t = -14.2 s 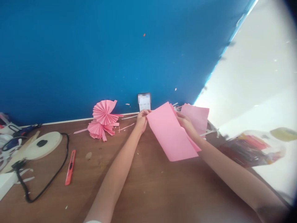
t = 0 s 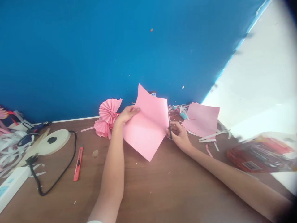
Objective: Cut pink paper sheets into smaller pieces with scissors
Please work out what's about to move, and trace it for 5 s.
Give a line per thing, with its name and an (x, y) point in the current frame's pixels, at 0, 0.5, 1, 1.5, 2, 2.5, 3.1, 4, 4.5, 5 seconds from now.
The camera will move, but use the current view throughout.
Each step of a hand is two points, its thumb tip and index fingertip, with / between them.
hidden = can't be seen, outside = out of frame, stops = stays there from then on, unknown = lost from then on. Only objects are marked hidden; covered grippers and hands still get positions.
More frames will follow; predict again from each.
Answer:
creased pink paper sheet: (147, 123) (148, 127) (143, 115) (139, 112) (140, 114) (141, 116) (144, 118) (145, 117) stops
black-handled scissors: (169, 127) (175, 124) (166, 133) (167, 132) (169, 130) stops
left hand: (140, 110)/(141, 110) (137, 116)/(139, 115) (130, 107)/(130, 104) (121, 104)/(122, 103) (124, 106)/(124, 105) (126, 107)/(126, 104) (131, 108)/(130, 109) (134, 112)/(133, 107) stops
right hand: (166, 131)/(168, 125) (171, 127)/(174, 122) (165, 137)/(165, 133) (167, 136)/(165, 133) (171, 132)/(169, 131) stops

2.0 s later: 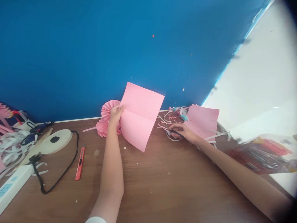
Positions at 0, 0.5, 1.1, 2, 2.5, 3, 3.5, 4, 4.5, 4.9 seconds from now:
creased pink paper sheet: (141, 115) (142, 117) (145, 119) (146, 118) (147, 118) (147, 118) (147, 118) stops
left hand: (125, 107)/(126, 106) (127, 107)/(128, 105) (133, 109)/(131, 110) (135, 113)/(135, 108) (136, 113)/(135, 108) stops

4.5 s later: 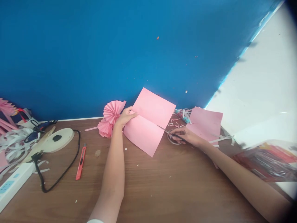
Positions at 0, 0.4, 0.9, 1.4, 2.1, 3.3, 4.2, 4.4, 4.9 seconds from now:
creased pink paper sheet: (149, 121) (149, 122) (149, 123) (149, 123) (154, 125) stops
left hand: (139, 114)/(139, 110) (139, 114)/(139, 110) (139, 115)/(139, 110) (139, 115)/(139, 110) (145, 116)/(146, 110) (145, 116)/(146, 111) (146, 115)/(146, 111) (148, 117)/(147, 111) (144, 117)/(145, 110)
right hand: (172, 137)/(169, 136) (173, 136)/(169, 137) (173, 137)/(170, 140) (173, 137)/(169, 139) (173, 140)/(171, 142) (173, 138)/(173, 142) (173, 138)/(172, 141) stops

